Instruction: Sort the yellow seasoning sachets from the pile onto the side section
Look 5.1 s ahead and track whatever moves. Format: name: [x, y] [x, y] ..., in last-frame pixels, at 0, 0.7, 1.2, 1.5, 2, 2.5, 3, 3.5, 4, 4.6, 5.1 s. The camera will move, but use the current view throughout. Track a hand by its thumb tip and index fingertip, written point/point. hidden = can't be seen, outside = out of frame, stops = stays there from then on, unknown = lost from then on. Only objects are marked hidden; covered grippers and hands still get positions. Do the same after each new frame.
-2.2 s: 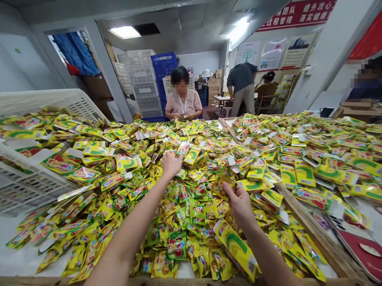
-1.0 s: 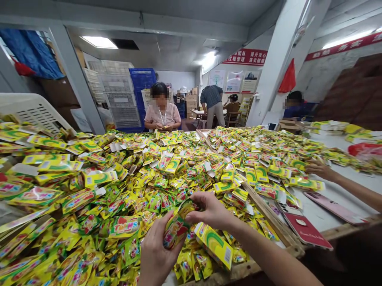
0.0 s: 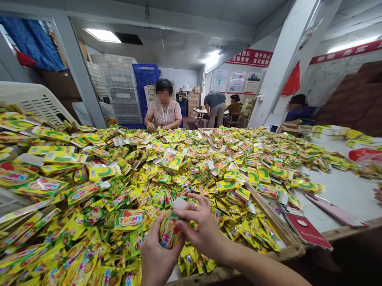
yellow fruit-print carton: [171, 227] [177, 216] [260, 146] [257, 149] stops
yellow fruit-print carton: [168, 157] [168, 157] [168, 157] [168, 157] [168, 157] [168, 157] [168, 158] [179, 210] [175, 232] [171, 251] [166, 254]
bunch of yellow-green sachets: hidden hidden hidden hidden [191, 184] [187, 193] [205, 183] [206, 188] [193, 217] [186, 229] [177, 228]
left hand: [180, 229]/[169, 213] [171, 223]/[165, 215] [168, 233]/[167, 229] [171, 236]/[173, 237] [167, 185]/[172, 180] [186, 189]/[181, 196] [174, 159]/[166, 154] [182, 217]/[173, 200] [182, 236]/[171, 219] [176, 255]/[169, 235] [174, 261]/[164, 234]
right hand: [175, 222]/[169, 215] [172, 228]/[167, 228] [242, 155]/[250, 149] [179, 177]/[179, 174] [191, 175]/[188, 179] [192, 188]/[189, 192] [206, 179]/[203, 183] [204, 190]/[202, 184] [195, 221]/[187, 212] [187, 231]/[183, 238] [173, 239]/[174, 220]

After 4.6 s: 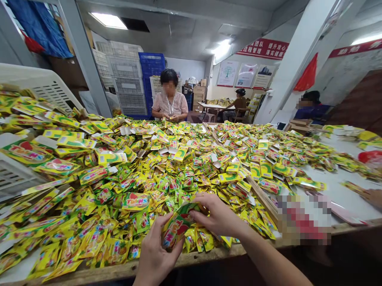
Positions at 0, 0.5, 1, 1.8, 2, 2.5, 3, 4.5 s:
yellow fruit-print carton: [175, 229] [169, 231] [168, 224] [181, 223] [244, 162] hidden hidden hidden
bunch of yellow-green sachets: [190, 211] [181, 209] hidden hidden hidden hidden hidden hidden
bunch of yellow-green sachets: hidden hidden hidden hidden hidden hidden [192, 171] [204, 191]
left hand: [179, 232]/[173, 215] [177, 237]/[169, 214] [176, 231]/[166, 212] [176, 228]/[171, 216] [165, 229]/[161, 217] [166, 233]/[167, 231] [165, 171]/[162, 168] [200, 211]/[203, 213]
right hand: [191, 212]/[186, 218] [177, 218]/[178, 202] [167, 224]/[171, 225] [188, 223]/[188, 207] [244, 162]/[248, 159] [183, 172]/[183, 168] [188, 175]/[188, 169] [205, 187]/[204, 190]

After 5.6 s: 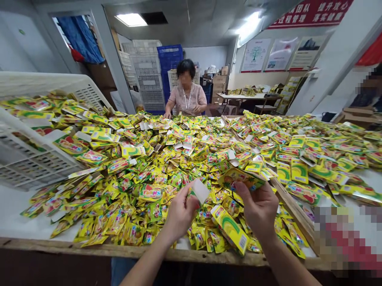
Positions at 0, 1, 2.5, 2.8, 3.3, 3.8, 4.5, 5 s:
yellow fruit-print carton: [195, 195] [187, 215] hidden hidden hidden hidden hidden hidden
yellow fruit-print carton: hidden hidden hidden hidden hidden hidden [116, 165] [170, 205]
bunch of yellow-green sachets: hidden hidden hidden hidden [199, 170] [170, 188] [204, 210] [193, 190]
left hand: [201, 197]/[196, 184] [191, 221]/[186, 198] [179, 232]/[183, 232] [167, 227]/[171, 228] [165, 177]/[166, 173] [170, 187]/[167, 187] [126, 170]/[119, 165] [176, 214]/[167, 196]
right hand: [236, 182]/[239, 178] [183, 225]/[188, 219] [200, 166]/[201, 164] [187, 173]/[188, 169] [194, 170]/[196, 168] [173, 180]/[173, 183] [202, 205]/[203, 204] [188, 191]/[196, 183]

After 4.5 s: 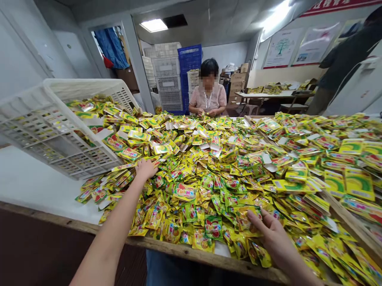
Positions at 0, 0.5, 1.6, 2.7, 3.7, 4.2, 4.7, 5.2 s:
yellow fruit-print carton: [149, 162] [212, 208] [215, 217] [226, 223] [239, 223] [297, 202] [256, 159] [254, 161]
bunch of yellow-green sachets: [247, 218] [247, 197] [228, 203] hidden hidden hidden hidden hidden
left hand: [158, 168]/[151, 162] [219, 219]/[209, 198] [220, 227]/[215, 207] [231, 233]/[224, 209] [226, 223]/[225, 216] [230, 226]/[224, 214] [217, 224]/[212, 214] [218, 207]/[217, 204]
right hand: [246, 213]/[242, 211] [242, 197]/[248, 189] [220, 203]/[221, 199] [224, 230]/[226, 225] [243, 223]/[243, 204] [305, 201]/[302, 197] [256, 164]/[252, 162] [248, 170]/[249, 171]

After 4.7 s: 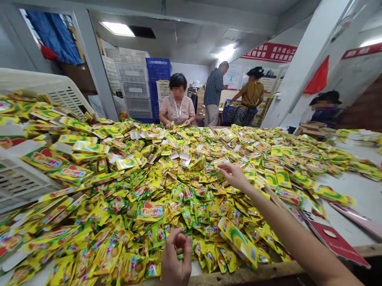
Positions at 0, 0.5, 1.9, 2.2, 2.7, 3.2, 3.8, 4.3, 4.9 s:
yellow fruit-print carton: [72, 172] [72, 172] [72, 172] [72, 172] [72, 172] [152, 192] [184, 235] [182, 236] [188, 228]
bunch of yellow-green sachets: hidden hidden [190, 198] [185, 211] [222, 214] [223, 217] [200, 210] hidden hidden
left hand: [187, 238]/[182, 229] [187, 219]/[187, 216] [188, 201]/[181, 195] [185, 219]/[181, 208] [91, 187]/[96, 182] [157, 194]/[146, 186] [190, 233]/[179, 213] [191, 237]/[179, 215] [191, 231]/[183, 212]
right hand: [219, 169]/[216, 167] [214, 175]/[214, 176] [194, 192]/[191, 195] [182, 215]/[184, 213] [220, 213]/[219, 215] [221, 219]/[219, 216] [197, 219]/[192, 212] [188, 221]/[194, 215] [189, 227]/[187, 229]

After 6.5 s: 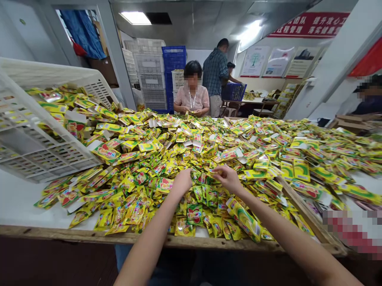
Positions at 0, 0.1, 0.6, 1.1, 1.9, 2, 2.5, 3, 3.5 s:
yellow fruit-print carton: hidden hidden hidden [79, 188] [185, 200] [183, 202] [184, 204] [185, 205] [185, 207]
bunch of yellow-green sachets: [213, 172] [216, 169] [193, 195] [206, 196] [206, 183] [201, 187] [196, 187] [195, 190] [190, 190]
left hand: [193, 175]/[194, 173] [190, 174]/[191, 172] [192, 189]/[187, 194] [105, 184]/[108, 180] [193, 209]/[183, 189] [195, 207]/[184, 188] [191, 205]/[180, 188] [190, 207]/[182, 191] [192, 207]/[182, 192]
right hand: [212, 175]/[211, 174] [214, 176]/[213, 166] [196, 196]/[194, 196] [203, 198]/[206, 201] [203, 186]/[203, 183] [199, 191]/[200, 192] [191, 194]/[191, 187] [192, 198]/[189, 197] [191, 195]/[189, 194]

